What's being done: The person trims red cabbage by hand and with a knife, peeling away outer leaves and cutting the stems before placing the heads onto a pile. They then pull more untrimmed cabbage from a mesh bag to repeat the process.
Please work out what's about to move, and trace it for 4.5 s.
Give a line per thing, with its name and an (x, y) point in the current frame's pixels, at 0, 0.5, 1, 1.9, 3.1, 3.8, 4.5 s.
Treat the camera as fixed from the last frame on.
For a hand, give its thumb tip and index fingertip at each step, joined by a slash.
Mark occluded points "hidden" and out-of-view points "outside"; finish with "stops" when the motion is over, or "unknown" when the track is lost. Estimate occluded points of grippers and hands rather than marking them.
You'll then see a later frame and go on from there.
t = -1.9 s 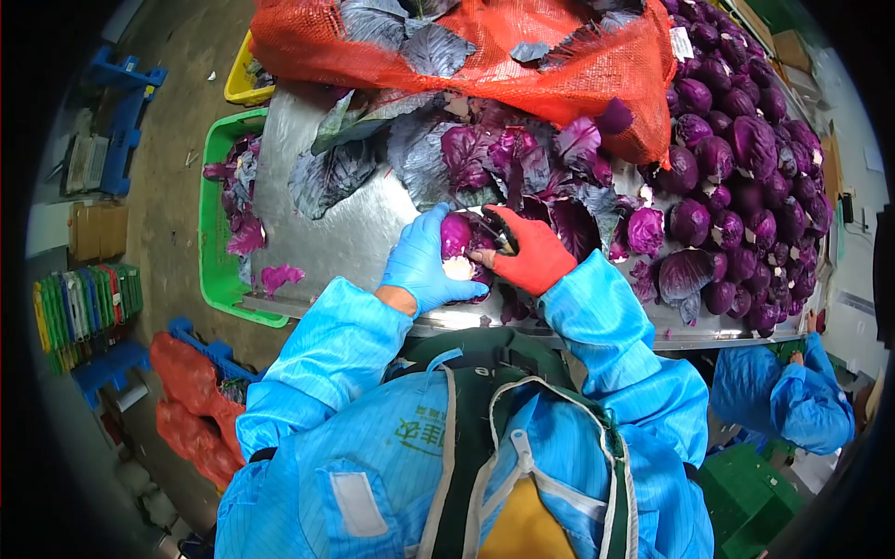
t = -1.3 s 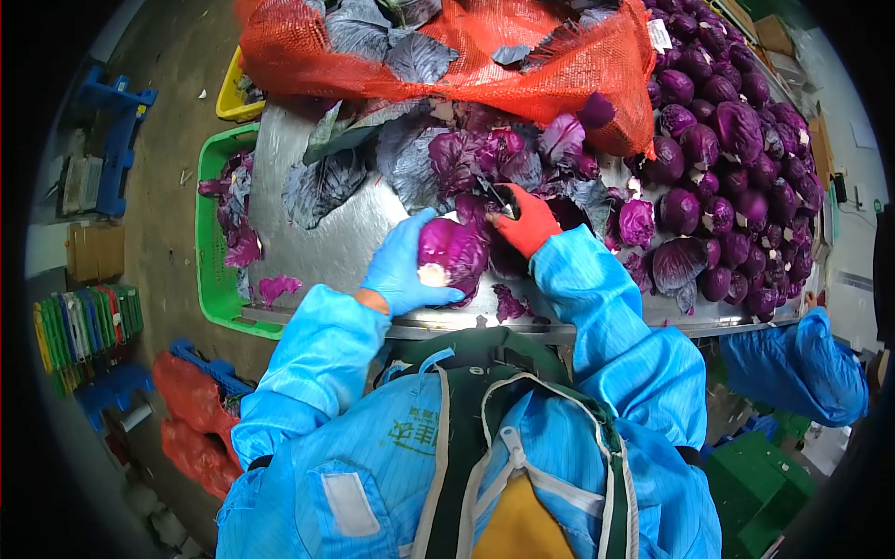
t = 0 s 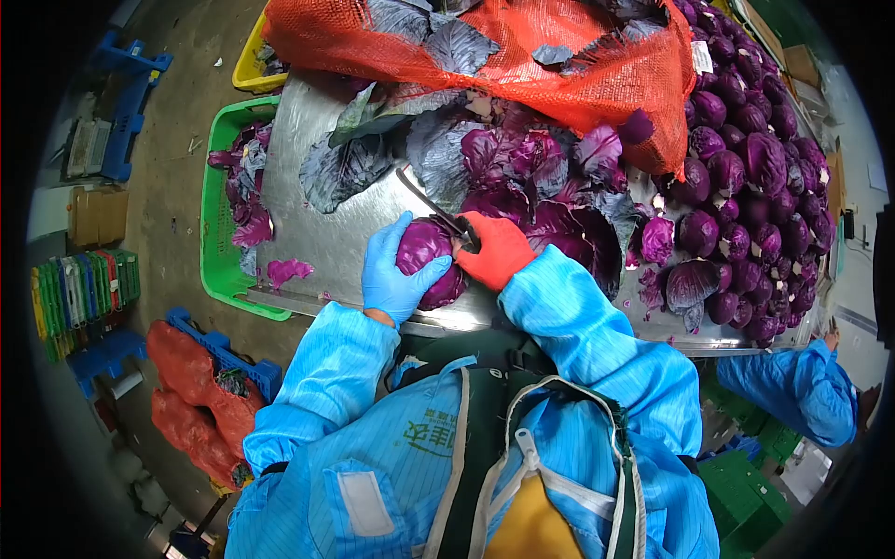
purple cabbage head: (431, 263) (419, 260) (450, 252) (465, 242) (444, 248) (459, 259) (457, 248)
curved trimming knife: (439, 211) (525, 169) (495, 221) (480, 233) (501, 223) (472, 246) (454, 255)
left hand: (447, 266)/(408, 217) (401, 246)/(387, 228) (454, 240)/(418, 225) (422, 235)/(461, 233) (460, 267)/(410, 218) (472, 297)/(437, 208) (474, 285)/(439, 216)
right hand: (450, 253)/(458, 222) (513, 210)/(536, 179) (487, 234)/(497, 212) (488, 268)/(507, 216) (501, 221)/(501, 201) (492, 279)/(499, 226) (482, 288)/(488, 230)

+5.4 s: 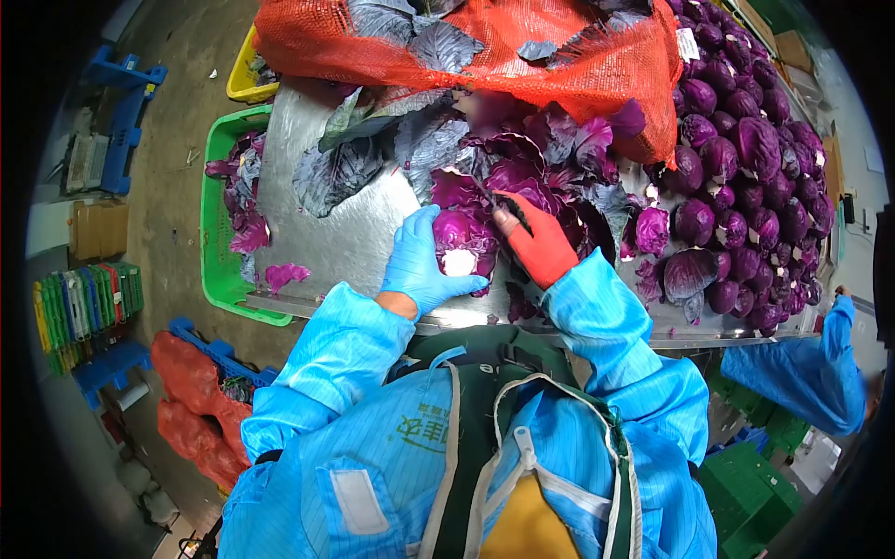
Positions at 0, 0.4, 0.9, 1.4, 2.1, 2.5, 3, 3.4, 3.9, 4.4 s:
purple cabbage head: (463, 247) (464, 251) (442, 248) (437, 249) (428, 241) (423, 241) (430, 253) (434, 254) (404, 230) (426, 192)
curved trimming knife: (494, 201) (491, 227) (493, 224) (446, 215) (433, 196) (520, 157) (442, 212) (463, 219) (557, 139) (506, 182)
left hand: (477, 283)/(435, 208) (476, 278)/(447, 206) (452, 265)/(427, 205) (452, 257)/(431, 200) (443, 238)/(437, 195) (426, 247)/(426, 197) (443, 264)/(412, 212) (443, 267)/(411, 217) (362, 225)/(387, 208) (407, 207)/(380, 173)
right hand: (492, 224)/(498, 199) (480, 239)/(486, 208) (472, 246)/(475, 212) (465, 246)/(454, 203) (466, 225)/(444, 184) (501, 192)/(508, 169) (455, 254)/(465, 203) (476, 245)/(479, 199) (532, 184)/(554, 141) (469, 223)/(484, 173)

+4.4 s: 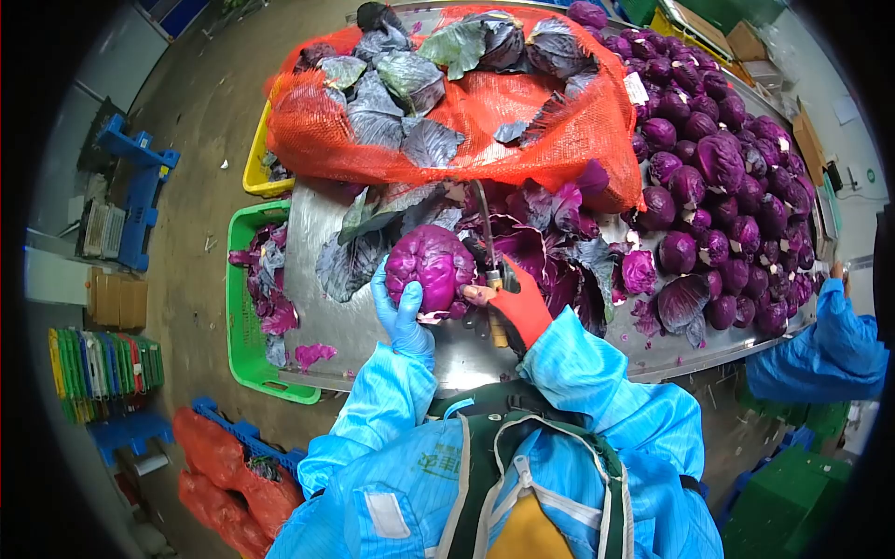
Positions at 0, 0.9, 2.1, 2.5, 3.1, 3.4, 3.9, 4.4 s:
purple cabbage head: (429, 271) (427, 235) (454, 233) (546, 243) (826, 207) (830, 281) (813, 292) hidden
curved trimming knife: (491, 254) (567, 262) (598, 243) (637, 221) (736, 334) (734, 354) (732, 378) (722, 310)
left hand: (416, 285)/(392, 259) (382, 249)/(403, 218) (396, 243)/(429, 209) (558, 291)/(543, 224) (832, 200)/(827, 180) (833, 291)/(835, 265) (811, 315)/(821, 297) (585, 334)/(596, 304)
right hand: (465, 291)/(473, 250) (534, 288)/(537, 260) (570, 269)/(568, 249) (625, 244)/(621, 229) (729, 342)/(725, 338) (729, 359)/(725, 354) (728, 380)/(724, 375) (710, 323)/(708, 309)

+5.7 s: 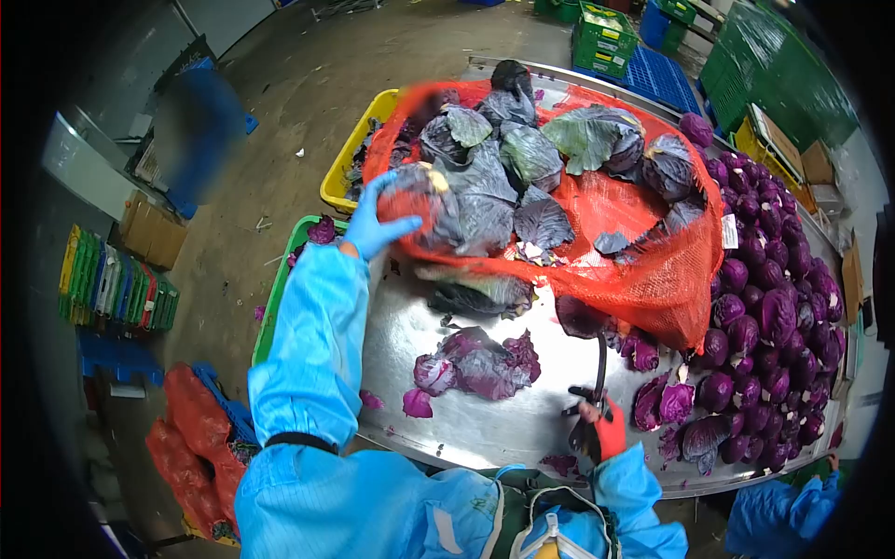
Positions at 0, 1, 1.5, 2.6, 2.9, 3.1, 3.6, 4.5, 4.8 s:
curved trimming knife: (600, 387) (487, 356) (606, 376) (556, 420) (546, 389) (555, 388) (597, 416) (591, 377) (604, 403)
red cabbage with grey outer leaves: (413, 204) (451, 381) (533, 380) (522, 387) (522, 386) (519, 402) (523, 407) (531, 398) (533, 405)
blue-grey cabbage leaf: hidden hidden (579, 364) (598, 368) (598, 368) (598, 368) hidden hidden hidden
cupped outer leaves with stem end: hidden hidden hidden hidden hidden (529, 365) (593, 375) (603, 369) (603, 369)
left hand: (415, 225)/(393, 179) (463, 406)/(438, 355) (562, 416)/(548, 361) (549, 416)/(531, 369) (545, 419)/(528, 365) (532, 440)/(519, 389) (535, 388)/(517, 372) (552, 414)/(530, 373) (542, 426)/(526, 369)
right hand: (582, 405)/(578, 393) (475, 394)/(480, 370) (585, 380)/(593, 367) (546, 434)/(559, 422) (539, 418)/(559, 386) (553, 414)/(563, 382) (588, 430)/(597, 401) (585, 378)/(583, 373) (598, 427)/(604, 409)

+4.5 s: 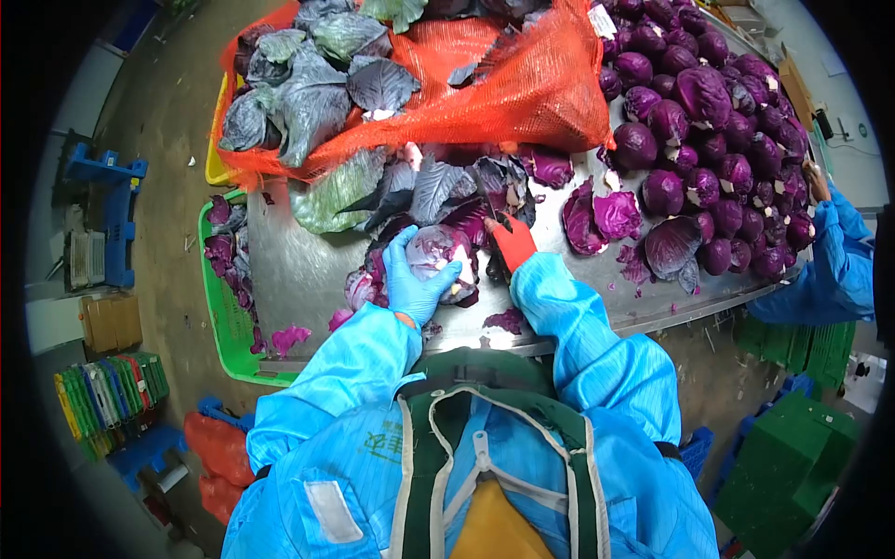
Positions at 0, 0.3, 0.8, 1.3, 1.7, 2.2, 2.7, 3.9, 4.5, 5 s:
curved trimming knife: (498, 214) (499, 228) (555, 213) (486, 236) (467, 202) (506, 225) (499, 243) (521, 205) (540, 186) (486, 240)
red cabbage with grey outer leaves: (439, 261) (432, 266) (448, 260) (458, 258) (466, 251) (456, 258) (464, 255) (488, 249) (449, 266) (447, 263)
cupped outer leaves with stem end: (482, 187) (482, 187) (503, 185) (500, 183) (500, 183) (500, 183) (500, 183) (500, 183) (516, 206) (525, 192)
left hand: (456, 266)/(412, 231) (430, 279)/(397, 225) (457, 291)/(431, 222) (477, 280)/(429, 228) (481, 271)/(440, 218) (467, 286)/(421, 227) (487, 283)/(442, 225) (503, 268)/(473, 213) (448, 267)/(423, 234) (443, 266)/(420, 223)
right hand: (489, 217)/(489, 214) (502, 258)/(504, 236) (545, 233)/(569, 194) (482, 255)/(483, 217) (480, 218)/(480, 205) (505, 243)/(505, 220) (474, 265)/(498, 218) (517, 223)/(521, 209) (531, 207)/(546, 184) (481, 262)/(484, 233)

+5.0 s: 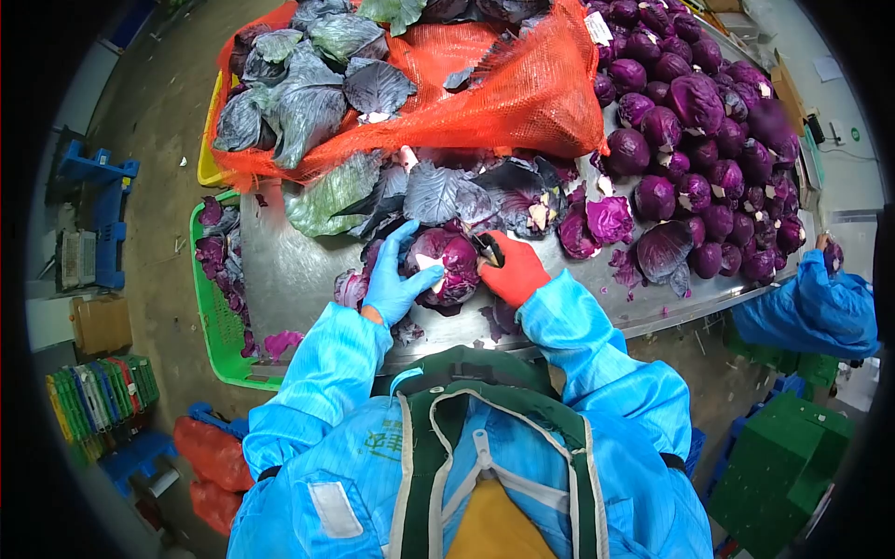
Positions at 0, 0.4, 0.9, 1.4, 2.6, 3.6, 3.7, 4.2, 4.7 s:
curved trimming knife: (481, 245) (483, 242) (490, 228) (440, 262) (459, 254) (473, 207) (507, 183) (474, 283) (477, 270)
red cabbage with grey outer leaves: (442, 267) (444, 272) (418, 293) (423, 284) (426, 284) (416, 318) (415, 319) (426, 296) (423, 302)
cupped outer leaves with stem end: (520, 197) (520, 197) (502, 202) (510, 199) stops
left hand: (439, 270)/(415, 227) (454, 277)/(424, 234) (430, 295)/(404, 256) (438, 275)/(411, 248) (446, 283)/(423, 245) (430, 329)/(403, 276) (427, 326)/(397, 274) (411, 277)/(395, 266) (425, 297)/(384, 264)
right hand: (476, 266)/(479, 237) (475, 260)/(484, 237) (482, 243)/(487, 225) (434, 314)/(462, 257) (457, 289)/(465, 251) (458, 230)/(463, 201) (486, 213)/(498, 180) (459, 310)/(470, 272) (468, 292)/(473, 271)

